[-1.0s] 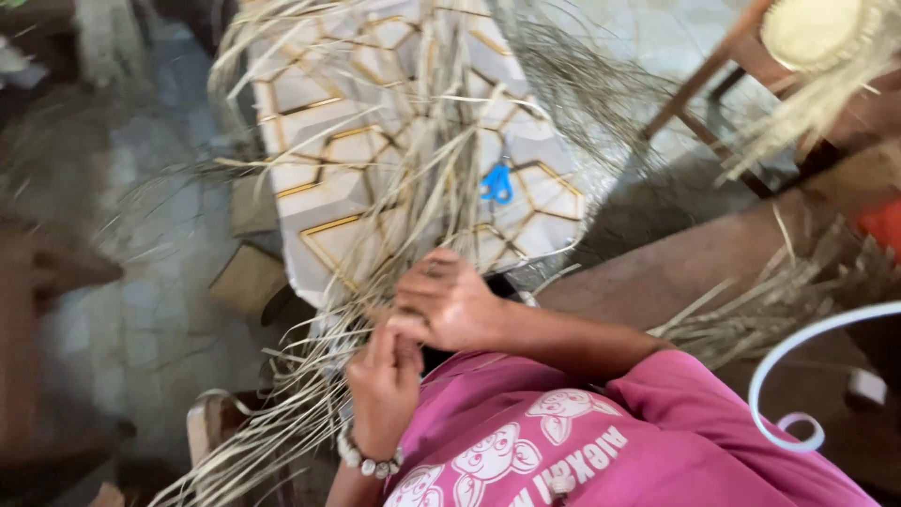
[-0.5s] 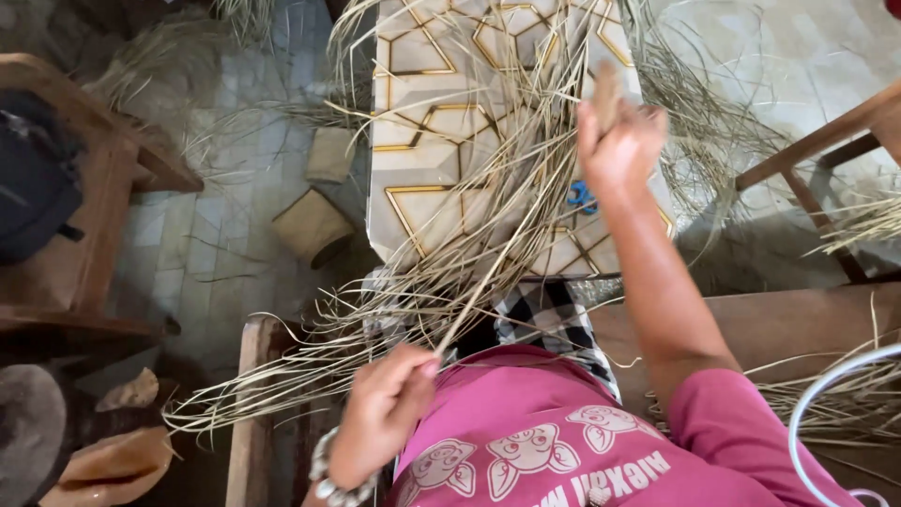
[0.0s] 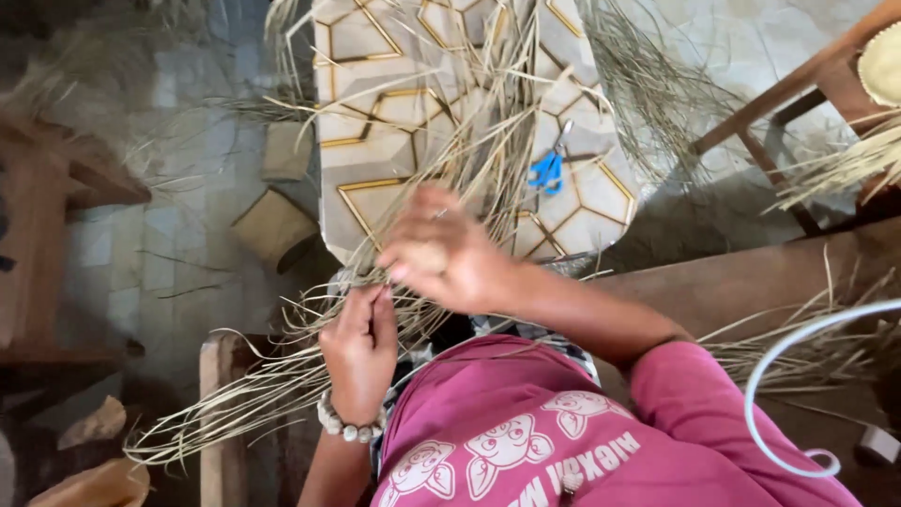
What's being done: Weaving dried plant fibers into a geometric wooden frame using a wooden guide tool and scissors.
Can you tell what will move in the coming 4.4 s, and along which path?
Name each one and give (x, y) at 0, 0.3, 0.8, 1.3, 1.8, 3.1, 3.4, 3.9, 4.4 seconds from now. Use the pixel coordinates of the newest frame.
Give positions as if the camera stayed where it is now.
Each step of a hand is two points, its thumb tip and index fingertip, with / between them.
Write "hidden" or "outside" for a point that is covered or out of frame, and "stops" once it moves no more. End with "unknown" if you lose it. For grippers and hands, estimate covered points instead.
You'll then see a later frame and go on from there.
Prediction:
wooden guide tool: (422, 256) (410, 274) (479, 72) (431, 313) (458, 208) (473, 130) (502, 120) (460, 325) (488, 128)
single dried fiber strand: (448, 176) (447, 187) (449, 224) (447, 197) (433, 253) (448, 250) (415, 238) (470, 200) (453, 240)
left hand: (383, 295)/(384, 298) (396, 296)/(396, 297) (408, 343)/(413, 344) (389, 278)/(401, 273) (423, 314)/(429, 305) (393, 382)/(409, 381) (375, 339)/(390, 341) (411, 312)/(428, 301) (432, 320)/(446, 328)
right hand: (395, 265)/(386, 253) (380, 282)/(385, 267) (468, 87)/(482, 33) (403, 302)/(387, 273) (429, 206)/(428, 206) (452, 120)/(479, 156) (490, 89)/(499, 118) (423, 310)/(420, 293) (478, 120)/(467, 126)

